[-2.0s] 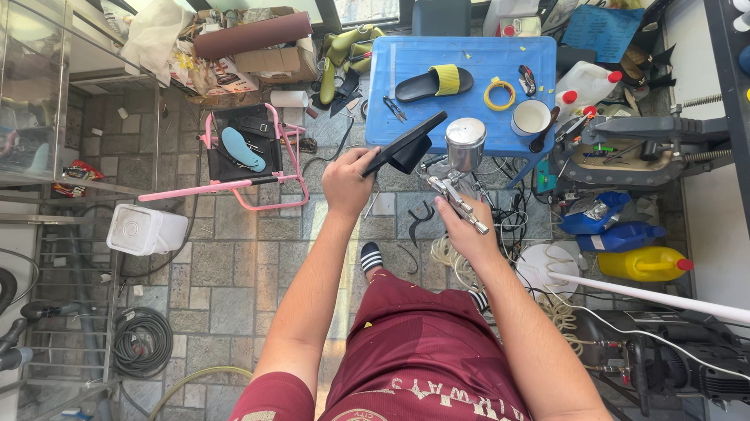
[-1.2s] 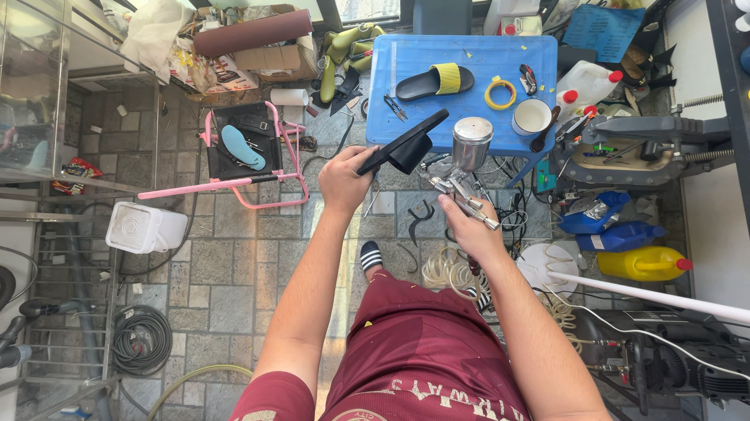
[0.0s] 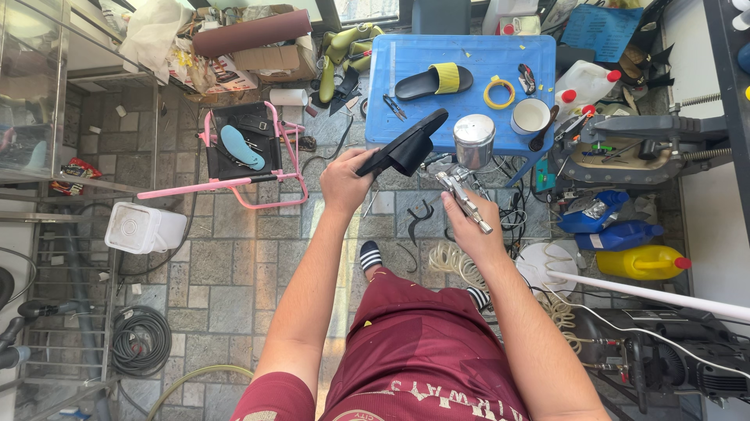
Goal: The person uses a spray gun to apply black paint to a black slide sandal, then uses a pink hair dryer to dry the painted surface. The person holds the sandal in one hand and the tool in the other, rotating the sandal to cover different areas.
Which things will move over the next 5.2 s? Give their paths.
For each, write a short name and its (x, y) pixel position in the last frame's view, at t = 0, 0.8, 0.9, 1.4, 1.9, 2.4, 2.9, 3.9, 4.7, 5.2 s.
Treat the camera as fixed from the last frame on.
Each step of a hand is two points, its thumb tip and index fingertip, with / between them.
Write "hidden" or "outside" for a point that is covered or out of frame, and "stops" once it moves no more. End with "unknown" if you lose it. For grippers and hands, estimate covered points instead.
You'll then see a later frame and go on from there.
silver paint spray gun: (465, 175) (460, 179) (461, 179) (474, 175) (474, 172) (462, 175) (459, 182) (474, 175) (464, 180) (453, 187)
right hand: (445, 197)/(450, 207) (438, 198)/(446, 219) (440, 199)/(446, 217) (452, 193)/(455, 208) (453, 189)/(459, 200) (445, 201)/(450, 209) (439, 204)/(438, 216) (452, 193)/(455, 206) (447, 201)/(453, 214) (437, 210)/(438, 212)

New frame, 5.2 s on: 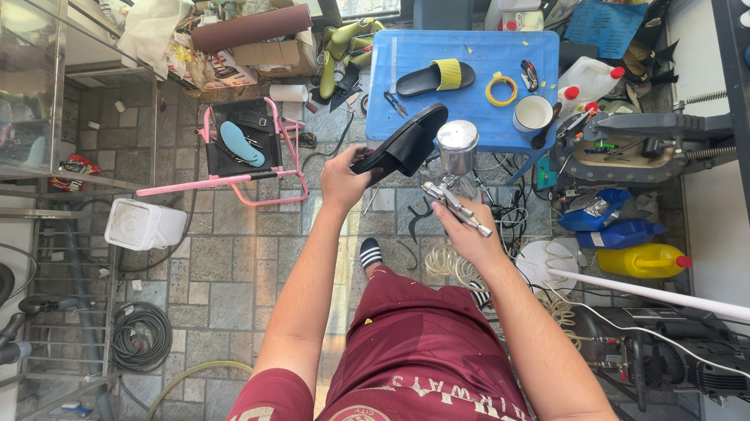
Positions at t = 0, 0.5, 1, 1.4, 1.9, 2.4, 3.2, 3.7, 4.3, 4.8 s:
silver paint spray gun: (452, 182) (462, 178) (474, 175) (474, 173) (465, 175) (453, 183) (468, 177) (478, 172) (466, 175) (461, 180)
right hand: (436, 206)/(437, 208) (442, 199)/(449, 215) (453, 191)/(457, 203) (453, 190)/(458, 193) (447, 195)/(452, 206) (435, 205)/(440, 217) (448, 197)/(452, 213) (457, 192)/(463, 200) (451, 199)/(455, 210) (444, 207)/(447, 216)

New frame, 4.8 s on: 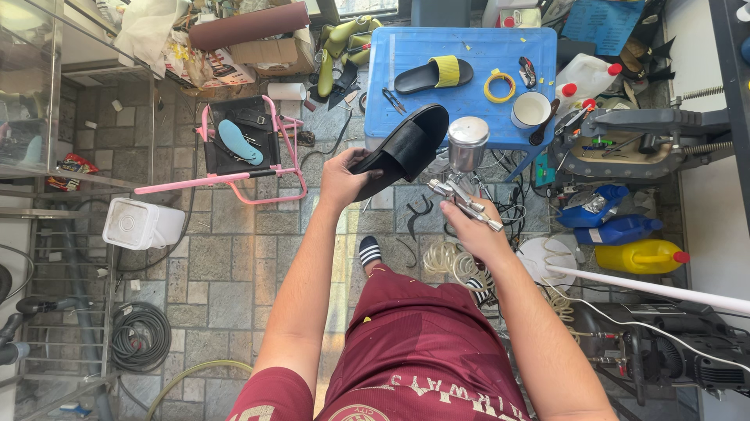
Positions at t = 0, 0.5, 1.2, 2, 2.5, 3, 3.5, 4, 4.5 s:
silver paint spray gun: (461, 178) (467, 180) (476, 174) (454, 182) (460, 179) (473, 175) (466, 171) (455, 178) (462, 176)
right hand: (443, 204)/(447, 213) (448, 201)/(457, 220) (456, 191)/(460, 200) (435, 204)/(441, 217) (442, 198)/(448, 217) (452, 190)/(457, 209) (446, 191)/(450, 198) (437, 199)/(445, 214) (443, 194)/(450, 211)

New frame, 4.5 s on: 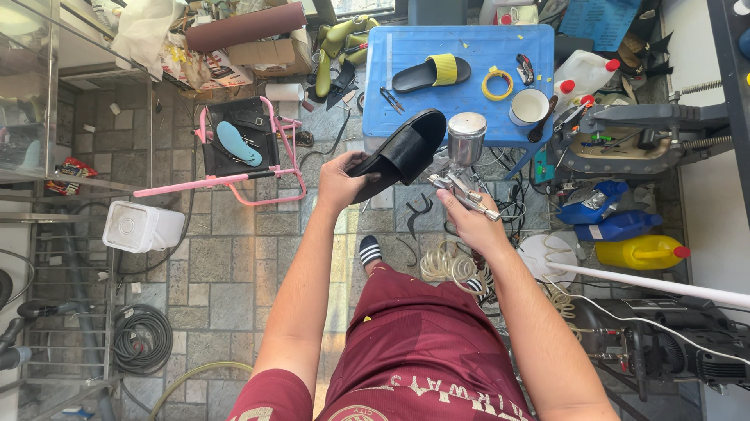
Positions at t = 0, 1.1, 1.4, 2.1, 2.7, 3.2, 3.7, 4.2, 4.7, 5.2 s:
silver paint spray gun: (459, 174) (467, 176) (461, 183) (463, 184) (480, 179) (471, 180) (464, 185) (463, 184) (469, 180) (482, 176)
right hand: (440, 193)/(448, 209) (452, 198)/(457, 207) (445, 205)/(452, 216) (447, 204)/(454, 225) (460, 198)/(463, 204) (453, 199)/(457, 208) (445, 207)/(453, 225) (445, 202)/(452, 219) (451, 198)/(458, 218) (461, 192)/(465, 205)

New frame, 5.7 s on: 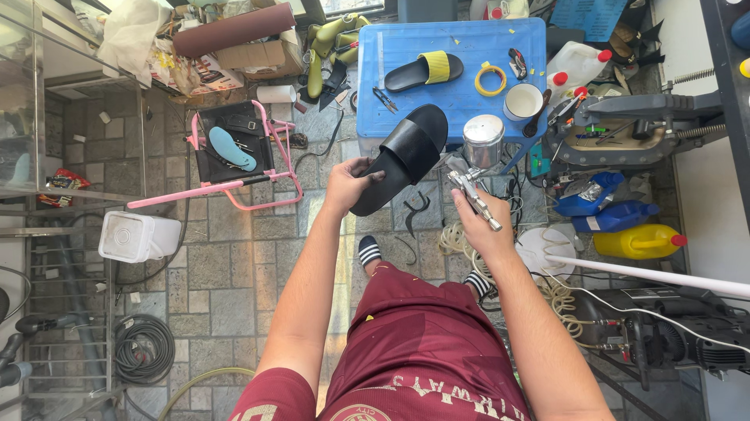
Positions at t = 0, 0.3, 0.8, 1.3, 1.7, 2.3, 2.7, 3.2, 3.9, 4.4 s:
silver paint spray gun: (473, 175) (465, 179) (459, 188) (466, 183) (477, 178) (469, 178) (463, 184) (464, 187) (480, 178) (471, 179)
right hand: (456, 194)/(461, 203) (449, 200)/(455, 211) (445, 209)/(443, 222) (448, 202)/(457, 222) (459, 196)/(461, 210) (454, 199)/(459, 210) (448, 208)/(455, 220) (447, 207)/(454, 227) (462, 197)/(467, 209) (453, 200)/(461, 213)

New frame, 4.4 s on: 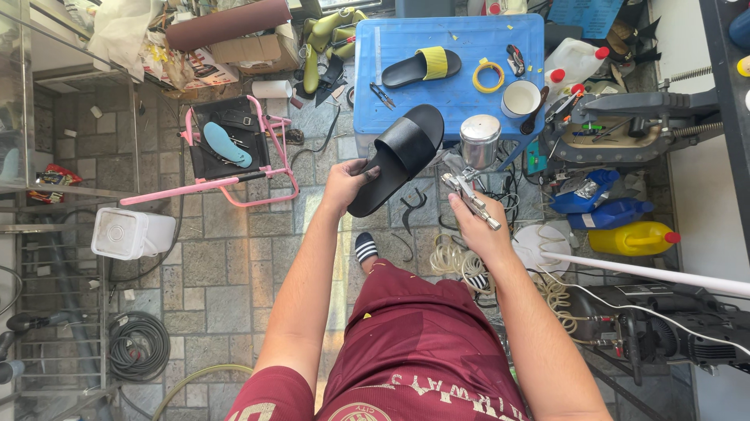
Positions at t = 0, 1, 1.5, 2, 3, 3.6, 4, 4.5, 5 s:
silver paint spray gun: (470, 175) (468, 181) (482, 174) (476, 174) (467, 184) (481, 177) (478, 176) (458, 180) (456, 185)
left hand: (377, 171)/(374, 162) (378, 170)/(375, 159) (378, 170)/(376, 160) (379, 169)/(378, 161) (377, 172)/(381, 170) (377, 172)/(382, 173) (379, 173)/(387, 176) (375, 176)/(383, 177) (375, 174)/(382, 180)
right hand: (453, 197)/(460, 210) (450, 198)/(453, 215) (463, 192)/(462, 201) (459, 191)/(463, 203) (449, 200)/(455, 221) (462, 194)/(463, 206) (457, 193)/(461, 199) (441, 201)/(448, 216) (437, 208)/(440, 223)

